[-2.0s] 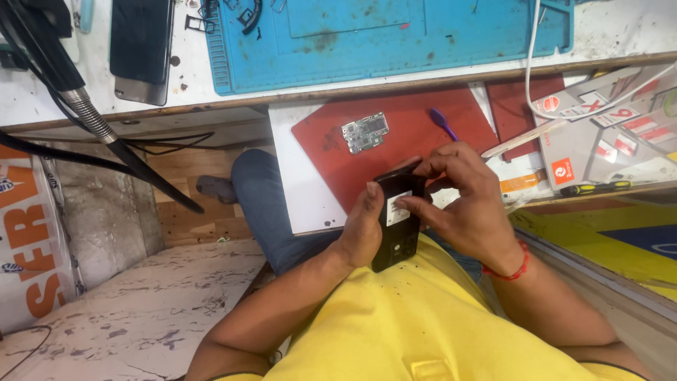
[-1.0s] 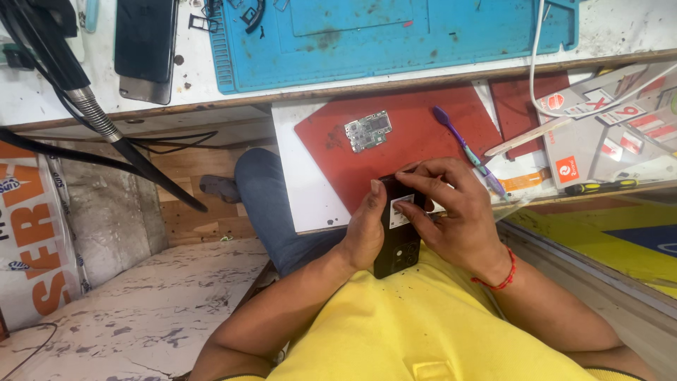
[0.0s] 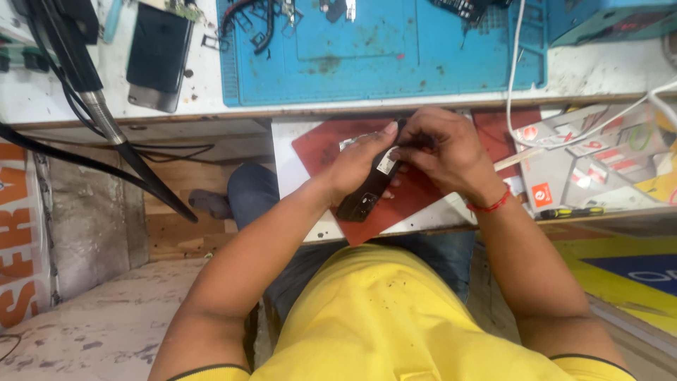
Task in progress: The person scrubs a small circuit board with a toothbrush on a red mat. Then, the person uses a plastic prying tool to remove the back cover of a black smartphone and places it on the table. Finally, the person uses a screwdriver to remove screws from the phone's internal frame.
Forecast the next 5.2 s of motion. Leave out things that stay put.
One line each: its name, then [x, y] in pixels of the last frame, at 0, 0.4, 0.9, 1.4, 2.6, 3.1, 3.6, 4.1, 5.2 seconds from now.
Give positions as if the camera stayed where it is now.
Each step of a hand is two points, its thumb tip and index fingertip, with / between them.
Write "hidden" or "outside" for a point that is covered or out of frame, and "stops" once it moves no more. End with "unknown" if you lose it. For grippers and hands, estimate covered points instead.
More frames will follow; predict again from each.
black smartphone: [372, 176] [370, 166] [372, 172] [373, 173] [383, 160] [385, 163] [384, 165] [386, 166] [377, 168]
black phone back cover: [376, 179] [374, 170] [374, 175] [372, 183] [361, 189] [392, 172] [400, 181] [407, 189] [387, 173]
left hand: [391, 125]/[408, 148] [388, 115]/[409, 143] [397, 119]/[409, 153] [401, 121]/[412, 157] [422, 122]/[415, 157] [418, 124]/[417, 159] [418, 127]/[424, 157] [417, 130]/[427, 157] [398, 130]/[409, 154]
right hand: [396, 156]/[405, 141] [410, 155]/[413, 150] [393, 176]/[392, 156] [383, 185]/[387, 175] [372, 191]/[363, 183] [375, 195]/[369, 191] [385, 202]/[382, 203] [392, 214]/[390, 222] [418, 177]/[449, 123]

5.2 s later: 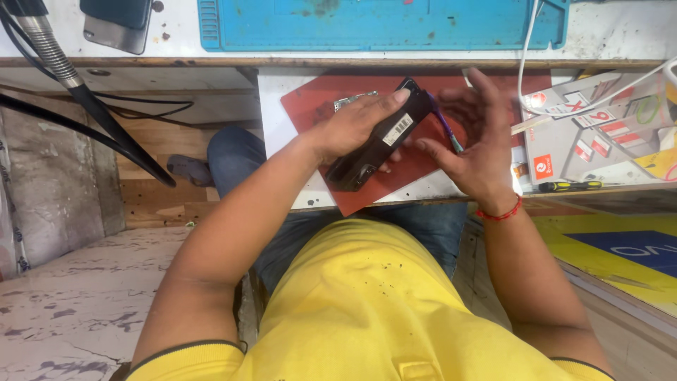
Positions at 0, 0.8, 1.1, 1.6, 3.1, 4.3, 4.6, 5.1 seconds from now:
black smartphone: [374, 135] [403, 141] [403, 137] [408, 140] [366, 123] [361, 122] [354, 114] [352, 118]
black phone back cover: [385, 141] [409, 177] [412, 180] [416, 173] [412, 192] [401, 238] [414, 246] [554, 200]
left hand: [401, 91]/[409, 122] [405, 151]/[421, 129] [406, 148]/[419, 127] [406, 151]/[420, 129] [357, 140]/[374, 85] [357, 129]/[370, 86] [354, 122]/[365, 82] [352, 121]/[361, 82]
right hand: [419, 145]/[457, 84] [453, 166]/[447, 158] [454, 177]/[447, 174] [425, 175]/[429, 155] [429, 193]/[433, 181] [425, 228]/[432, 230] [439, 240]/[446, 239] [530, 163]/[547, 164]

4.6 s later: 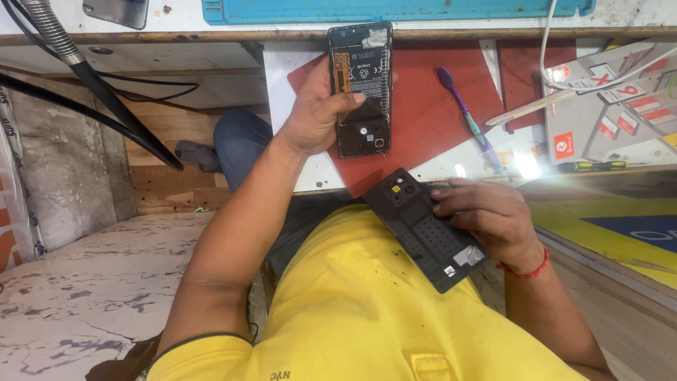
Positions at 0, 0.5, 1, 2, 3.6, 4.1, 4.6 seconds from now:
black smartphone: [362, 90] [360, 95] [332, 113] [347, 117] [334, 106] [355, 130] [374, 134]
black phone back cover: [425, 230] [583, 180] outside [395, 4] outside stops
small circuit board: [371, 78] [371, 78] [371, 78] [371, 78] outside hidden hidden
left hand: [362, 99]/[373, 54] [359, 98]/[369, 54] [328, 95]/[338, 71] [346, 98]/[355, 83] [325, 86]/[335, 66] [358, 106]/[367, 84] [392, 124]/[402, 86]
right hand: [451, 223]/[459, 222] [556, 139]/[575, 140] outside/[413, 6] [456, 24]/[446, 11] outside unknown

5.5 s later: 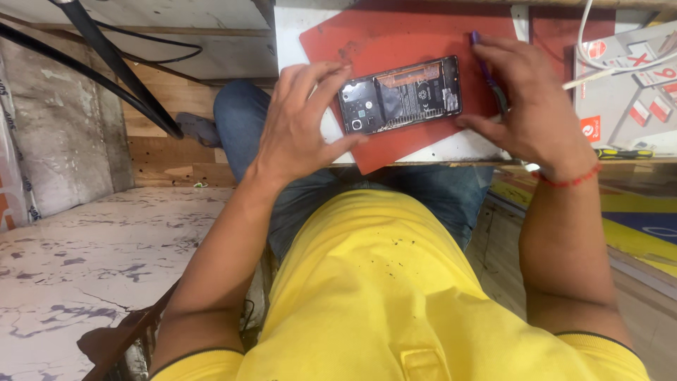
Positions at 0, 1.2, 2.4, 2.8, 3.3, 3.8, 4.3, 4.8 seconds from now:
black smartphone: [400, 96] [405, 84] [404, 87] [404, 81] [400, 89] stops
yellow and black screwdriver: [619, 153] hidden hidden [612, 99] [538, 91] [424, 27] [403, 38] [357, 44]
left hand: [360, 138]/[349, 73] [364, 123]/[349, 65] [362, 132]/[347, 70] [360, 126]/[347, 69] stops
right hand: [464, 125]/[479, 57] [622, 109]/[625, 102] [638, 167]/[662, 143] [578, 123]/[660, 70] [501, 102]/[570, 87] [422, 43]/[470, 27] [408, 55]/[450, 37] [390, 53]/[400, 33]

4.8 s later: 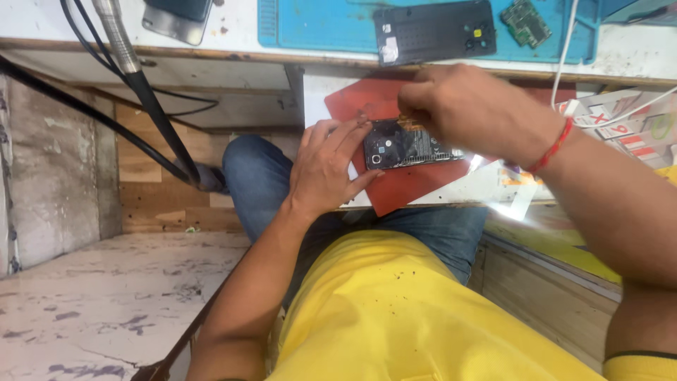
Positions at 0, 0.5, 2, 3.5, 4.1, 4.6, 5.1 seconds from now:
yellow and black screwdriver: [405, 120] hidden [413, 116] [447, 145] [418, 153] [406, 138] [406, 135]
left hand: [376, 174]/[367, 121] [376, 173]/[365, 122] [379, 182]/[369, 128] [381, 186]/[369, 134] [380, 184]/[371, 132] [377, 177]/[370, 129] [375, 172]/[383, 147]
right hand: [411, 117]/[420, 102] [408, 108]/[411, 94] [413, 118]/[416, 97] [439, 148]/[456, 135] [422, 155]/[435, 150] [416, 142]/[419, 132] [410, 133]/[413, 119]

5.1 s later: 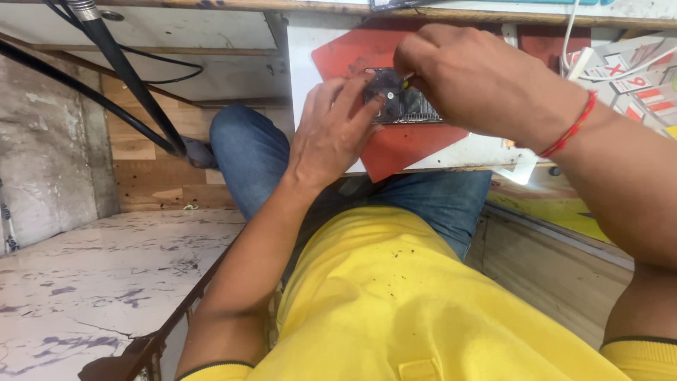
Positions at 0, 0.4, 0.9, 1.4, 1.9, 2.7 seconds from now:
yellow and black screwdriver: [406, 83] [412, 79] [423, 69] [421, 72] [409, 82] [435, 67]
left hand: [375, 130]/[381, 100] [371, 136]/[382, 127] [370, 131]/[365, 88] [369, 129]/[366, 94] [365, 134]/[381, 122] [371, 133]/[380, 119]
right hand: [411, 79]/[414, 64] [418, 78]/[419, 58] [418, 82]/[423, 63] [417, 80]/[427, 64] [418, 77]/[420, 64] [425, 77]/[436, 59]

